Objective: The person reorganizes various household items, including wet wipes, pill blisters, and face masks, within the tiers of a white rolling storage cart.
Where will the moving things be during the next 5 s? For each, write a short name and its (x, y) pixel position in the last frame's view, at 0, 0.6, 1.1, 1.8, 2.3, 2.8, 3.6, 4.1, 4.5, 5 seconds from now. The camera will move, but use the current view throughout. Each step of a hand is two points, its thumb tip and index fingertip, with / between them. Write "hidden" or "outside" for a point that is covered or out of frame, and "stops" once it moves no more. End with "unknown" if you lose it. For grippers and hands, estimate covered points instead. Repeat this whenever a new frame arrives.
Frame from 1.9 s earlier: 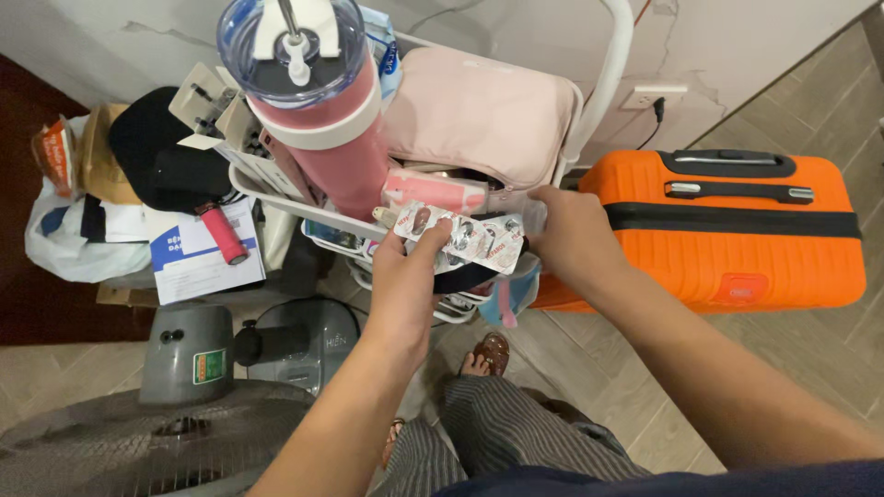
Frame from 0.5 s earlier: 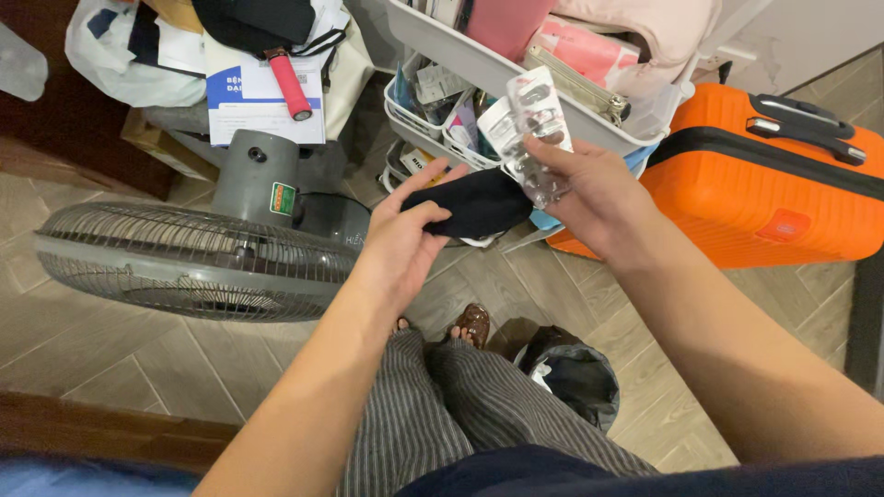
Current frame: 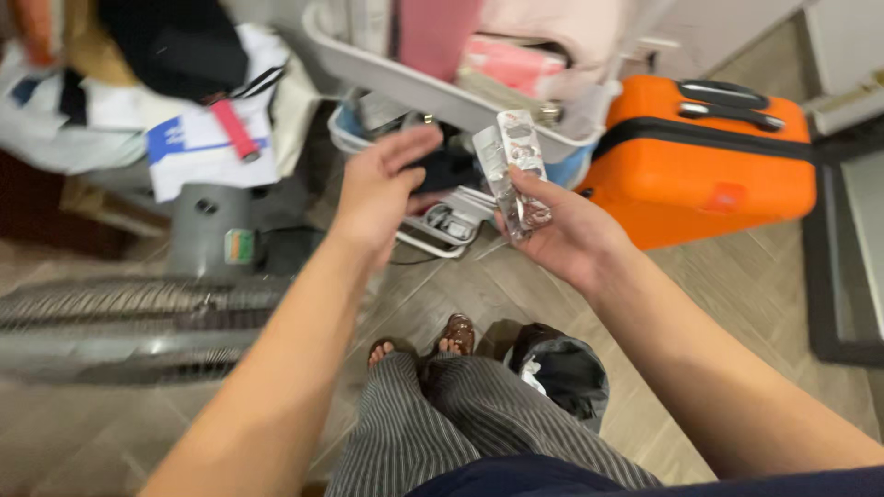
silver pill blister packs: (514, 173) (607, 120) (568, 117) (453, 137) (458, 171) (453, 185) (449, 186) (445, 179) (438, 144) (432, 135)
black fabric face mask: (442, 171) (567, 4) (574, 7) hidden hidden hidden hidden hidden hidden hidden
white rolling storage cart: (463, 110) (463, 110) (463, 110) (463, 110) (463, 110) (456, 156) (464, 181) (460, 182) (459, 173) (448, 153)
left hand: (420, 172)/(433, 129) (551, 40)/outside (525, 41)/(526, 35) (468, 135)/(468, 132) (454, 162)/(455, 154) (456, 181)/(456, 171) (455, 179)/(457, 176) (461, 180)/(456, 175) (451, 151)/(441, 141) (445, 142)/(433, 128)
right hand: (522, 172)/(511, 172) (618, 124)/(597, 131) (579, 121)/(561, 128) (467, 154)/(462, 148) (474, 164)/(469, 158) (495, 161)/(519, 137) (492, 164)/(499, 153) (490, 166)/(498, 154) (488, 160)/(497, 149) (481, 147)/(491, 135)

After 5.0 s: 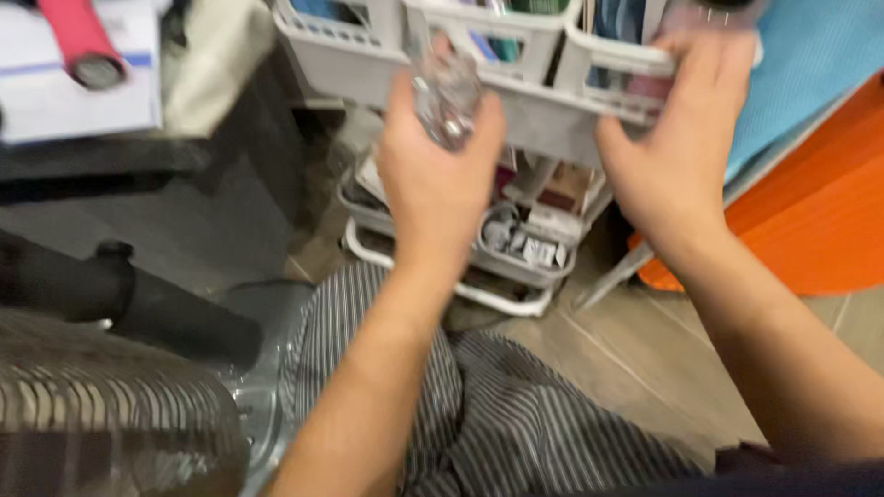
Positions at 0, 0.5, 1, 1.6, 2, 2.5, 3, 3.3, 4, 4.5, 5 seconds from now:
silver pill blister packs: (445, 90) (432, 21) (474, 24) (475, 19) (466, 21) (536, 61) outside outside outside outside outside
white rolling storage cart: (504, 117) outside outside outside outside (506, 38) outside stops
left hand: (495, 105)/(451, 67) (476, 14)/outside (497, 35)/(464, 7) (540, 51)/(463, 21) (539, 48)/(455, 28) (588, 76)/(521, 86) outside/(536, 8) outside outside outside outside
right hand: (619, 128)/(662, 76) (636, 113)/(669, 32) (671, 118)/(681, 64) (675, 113)/(697, 113) (678, 115)/(688, 117) (720, 108)/(734, 105) (727, 7)/outside outside outside outside (603, 73)/outside

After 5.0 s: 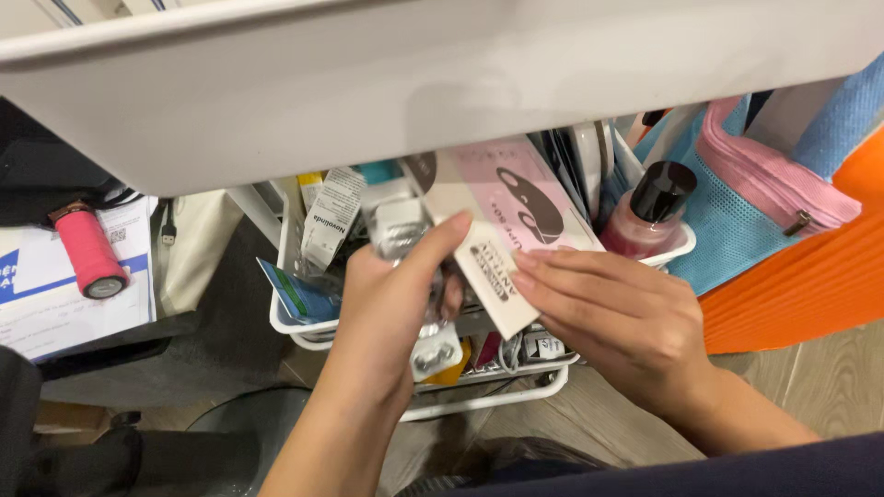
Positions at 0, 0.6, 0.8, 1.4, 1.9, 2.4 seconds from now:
silver pill blister packs: (412, 262) (365, 335) (370, 326) (341, 330) (343, 330) (315, 327)
pink anti-UV mask package: (508, 224) (518, 310) (535, 306) (739, 246) (643, 298) (572, 347)
cream anti-UV mask package: hidden hidden hidden (507, 378) (484, 380) (537, 206)
white Luminous facial mask sachet: hidden hidden hidden (486, 281) (483, 282) (440, 259)
teal and white Gumi mask pack: (380, 174) (355, 212) (362, 204) (353, 208) stops
left hand: (459, 227)/(462, 249) (412, 309)/(426, 318) (402, 297)/(425, 309) (389, 306)/(405, 309) (390, 306)/(406, 314) (362, 297)/(374, 314)
right hand: (537, 309)/(524, 272) (587, 269)/(591, 262) (620, 276)/(601, 267) (718, 271)/(693, 278) (681, 274)/(650, 288) (649, 306)/(627, 309)

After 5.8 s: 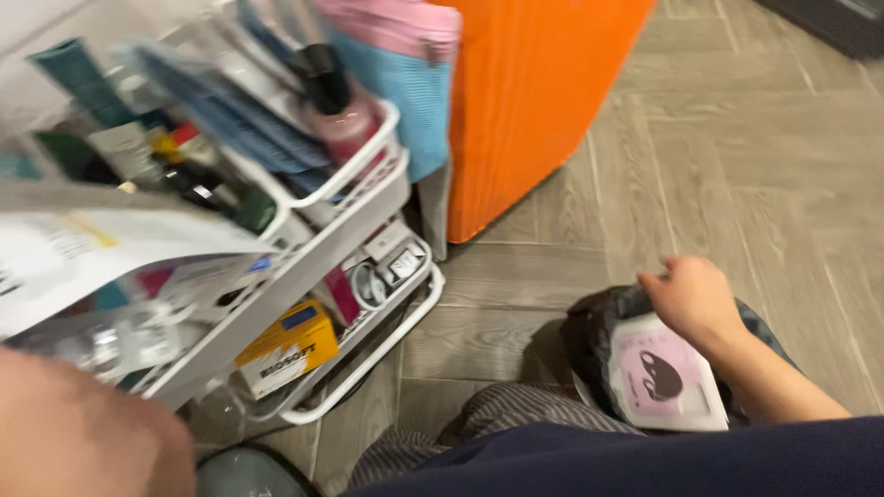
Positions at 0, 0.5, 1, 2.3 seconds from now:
silver pill blister packs: (117, 342) (45, 456) (177, 266) hidden
white Luminous facial mask sachet: (104, 248) (85, 283) (286, 144) (224, 168)
left hand: outside outside (106, 155)/(153, 163) (165, 125)/(172, 138)
right hand: (636, 277)/(662, 263) (275, 298)/(202, 180) (314, 148)/(281, 102) (292, 169)/(255, 122)

